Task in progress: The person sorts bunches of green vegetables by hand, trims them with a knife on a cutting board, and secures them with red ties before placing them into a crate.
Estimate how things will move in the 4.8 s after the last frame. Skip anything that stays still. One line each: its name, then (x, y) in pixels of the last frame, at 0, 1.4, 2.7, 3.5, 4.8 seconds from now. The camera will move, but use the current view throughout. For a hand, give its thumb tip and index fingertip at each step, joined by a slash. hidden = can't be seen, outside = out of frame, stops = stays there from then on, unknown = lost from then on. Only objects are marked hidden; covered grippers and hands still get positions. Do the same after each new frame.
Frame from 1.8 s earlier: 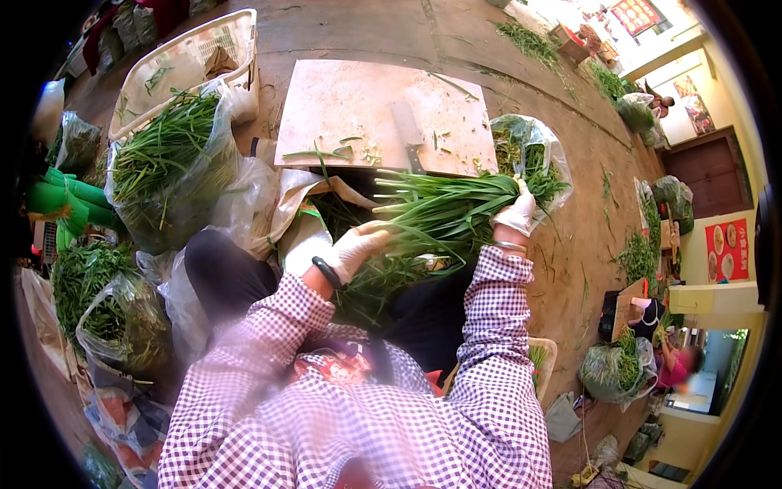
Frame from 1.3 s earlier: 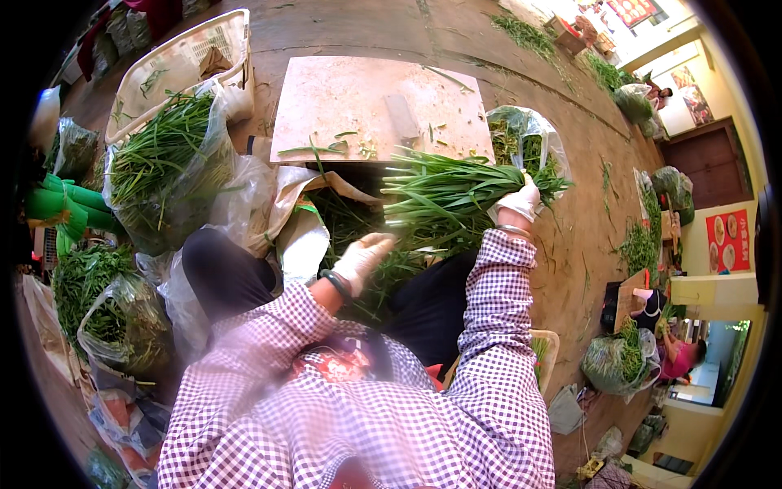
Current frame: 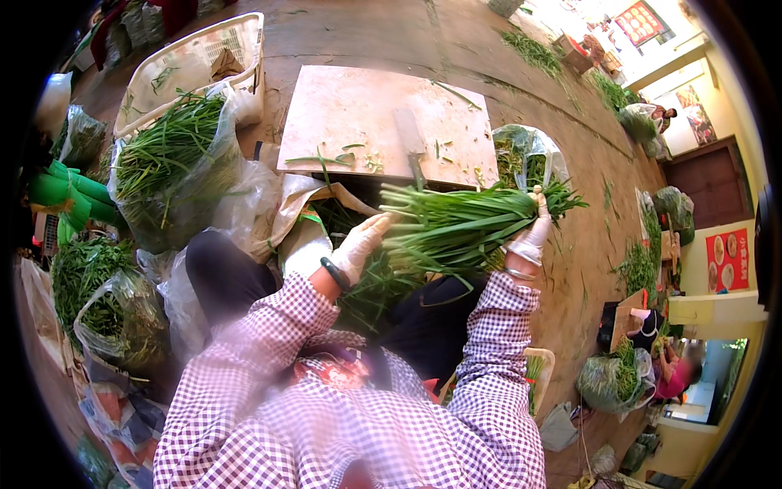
bunch of long green garlic leaves: (477, 220) (496, 235) (487, 250) (387, 245) (447, 212)
left hand: (387, 221)/(396, 219) (339, 278)/(336, 279) (358, 288)/(357, 271) (339, 241)/(353, 242) (300, 290)/(295, 294)
right hand: (543, 194)/(538, 189) (570, 223)/(567, 216) (557, 227)/(552, 222) (379, 147)/(375, 145) (503, 141)/(495, 139)

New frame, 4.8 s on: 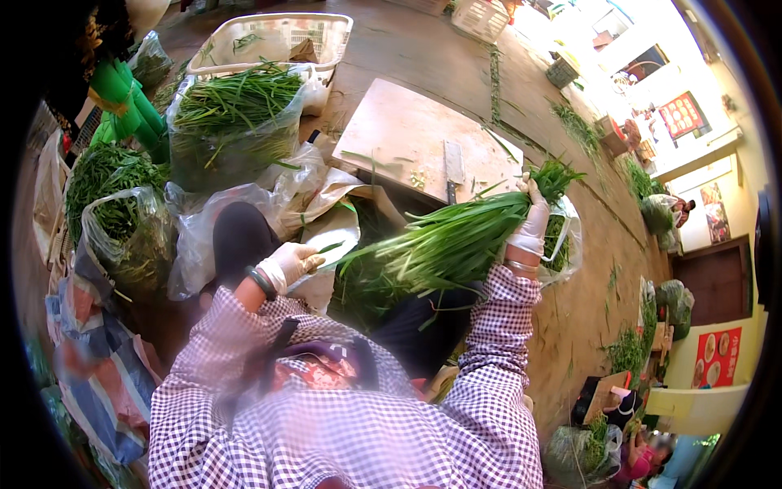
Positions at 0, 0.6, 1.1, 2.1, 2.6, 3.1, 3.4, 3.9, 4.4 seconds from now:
bunch of long green garlic leaves: (474, 230) (492, 223) (471, 231) (487, 237) (493, 228) (379, 159) (300, 203) (267, 217) (271, 222)
left hand: (324, 260)/(316, 265) (382, 230)/(385, 222) (392, 240)/(387, 231) (418, 237)/(421, 232) (355, 242)/(354, 235) (385, 184)/(387, 172) (255, 161)/(257, 164) (214, 188)/(221, 191) (221, 191)/(230, 190)
right hand: (535, 180)/(529, 177) (550, 186)/(543, 183) (530, 190)/(522, 188) (555, 206)/(550, 198) (556, 193)/(548, 190) (379, 202)/(389, 161) (388, 234)/(388, 229) (334, 255)/(332, 230) (330, 268)/(328, 254)

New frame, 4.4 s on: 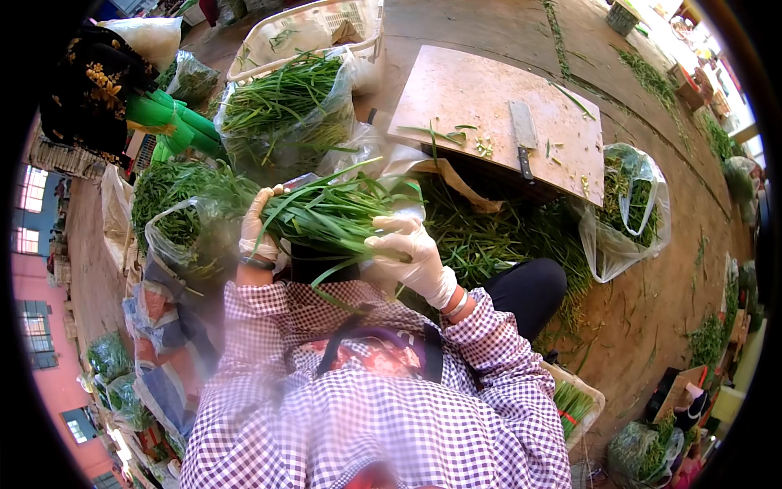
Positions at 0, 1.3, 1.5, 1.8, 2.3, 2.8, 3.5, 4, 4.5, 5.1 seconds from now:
left hand: (265, 190)/(274, 188) (266, 195)/(271, 194) (244, 198)/(253, 190) (244, 196)/(249, 190) (254, 196)/(259, 195) (252, 199)/(257, 194) (254, 186)/(264, 190) (258, 187)/(265, 195) (257, 189)/(265, 194) (251, 193)/(258, 202)
right hand: (379, 259)/(373, 245) (401, 244)/(401, 231) (352, 290)/(352, 267) (365, 284)/(369, 271) (405, 267)/(410, 258) (349, 245)/(346, 236) (394, 214)/(380, 223) (409, 233)/(397, 231) (432, 236)/(437, 221) (396, 336)/(391, 329)

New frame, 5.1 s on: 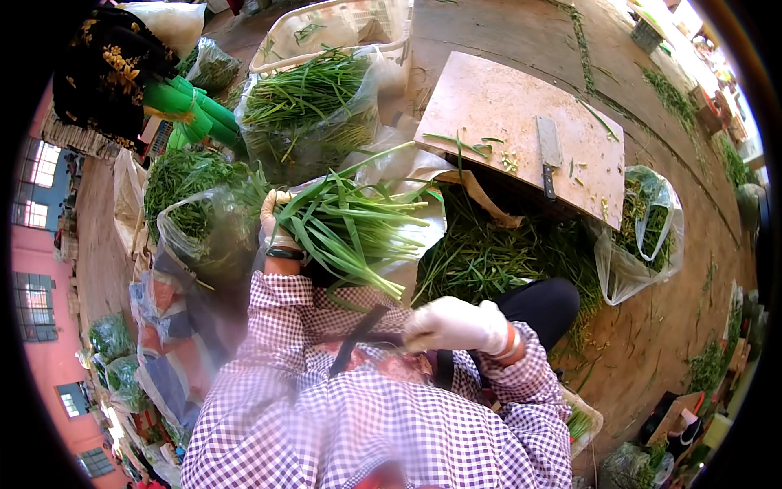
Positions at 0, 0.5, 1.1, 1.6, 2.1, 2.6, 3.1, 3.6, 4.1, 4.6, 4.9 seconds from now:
bunch of long green garlic leaves: (332, 222) (333, 228) (319, 243) (320, 244) (320, 246) (315, 246) (316, 246) (316, 246) (320, 245) (316, 246) (313, 250)
left hand: (271, 191)/(278, 201) (272, 191)/(275, 206) (257, 202)/(261, 218) (261, 200)/(265, 216) (259, 202)/(265, 218) (255, 202)/(259, 218) (261, 201)/(265, 216) (256, 208)/(262, 220) (261, 207)/(265, 219) (256, 208)/(261, 222) (255, 210)/(259, 224)
right hand: (413, 350)/(408, 342) (404, 240)/(409, 220) (420, 279)/(422, 275) (381, 248)/(376, 245) (459, 244)/(462, 234) (416, 235)/(416, 229) (375, 229)/(368, 216) (467, 222)/(471, 219) (377, 244)/(377, 234) (391, 239)/(386, 235) (453, 225)/(457, 222)

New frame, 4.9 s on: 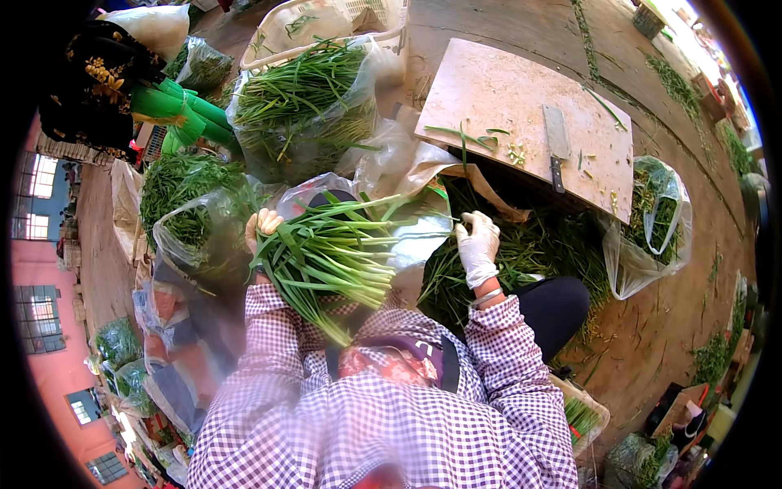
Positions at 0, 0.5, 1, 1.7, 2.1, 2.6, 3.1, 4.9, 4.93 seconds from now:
left hand: (252, 215)/(257, 229) (244, 214)/(250, 229) (251, 210)/(255, 226) (248, 209)/(275, 180) (244, 217)/(262, 187) (255, 206)/(258, 224) (254, 213)/(264, 215) (255, 191)/(259, 208) (252, 186)/(256, 204)
right hand: (460, 222)/(464, 220) (394, 225)/(387, 228) (424, 215)/(415, 222) (459, 174)/(454, 164) (387, 221)/(390, 219) (395, 227)/(401, 223) (435, 226)/(442, 220) (370, 253)/(365, 240) (368, 256)/(362, 243)

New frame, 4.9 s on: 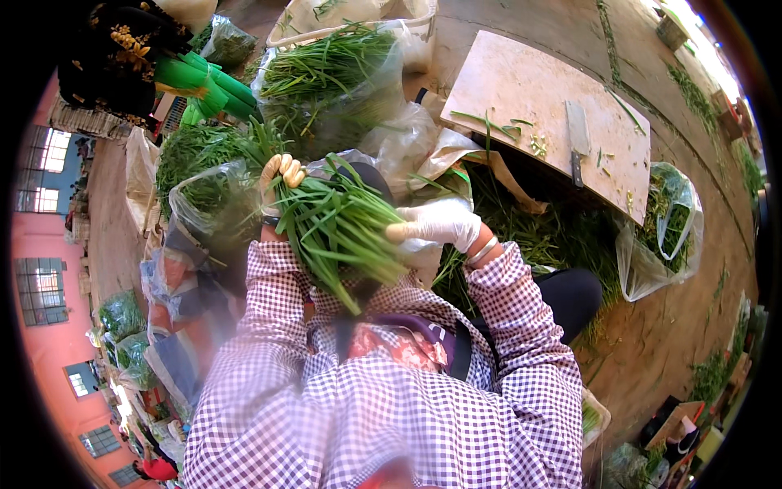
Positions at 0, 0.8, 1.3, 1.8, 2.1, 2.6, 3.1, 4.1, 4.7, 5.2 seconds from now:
bunch of long green garlic leaves: (331, 218) (332, 179) (350, 170) (487, 216) (502, 237) (538, 187) (525, 143) (599, 145) (601, 142) (609, 79)
red tie strip: hidden hidden hidden hidden hidden hidden hidden hidden (329, 267) (296, 158)
left hand: (274, 156)/(276, 174) (279, 134)/(281, 140) (294, 132)/(301, 135) (377, 168)/(378, 137) (494, 234)/(507, 196) (469, 201)/(466, 193) (433, 211)/(452, 195) (341, 261)/(341, 268) (320, 259)/(321, 258) (253, 193)/(258, 193)
right hand: (389, 228)/(382, 218) (378, 241)/(388, 183) (439, 209)/(442, 196) (553, 227)/(554, 228) (568, 232)/(571, 235) (626, 191)/(626, 186) (588, 156)/(591, 158) (673, 185)/(671, 183) (674, 181)/(674, 176) (667, 123)/(673, 124)

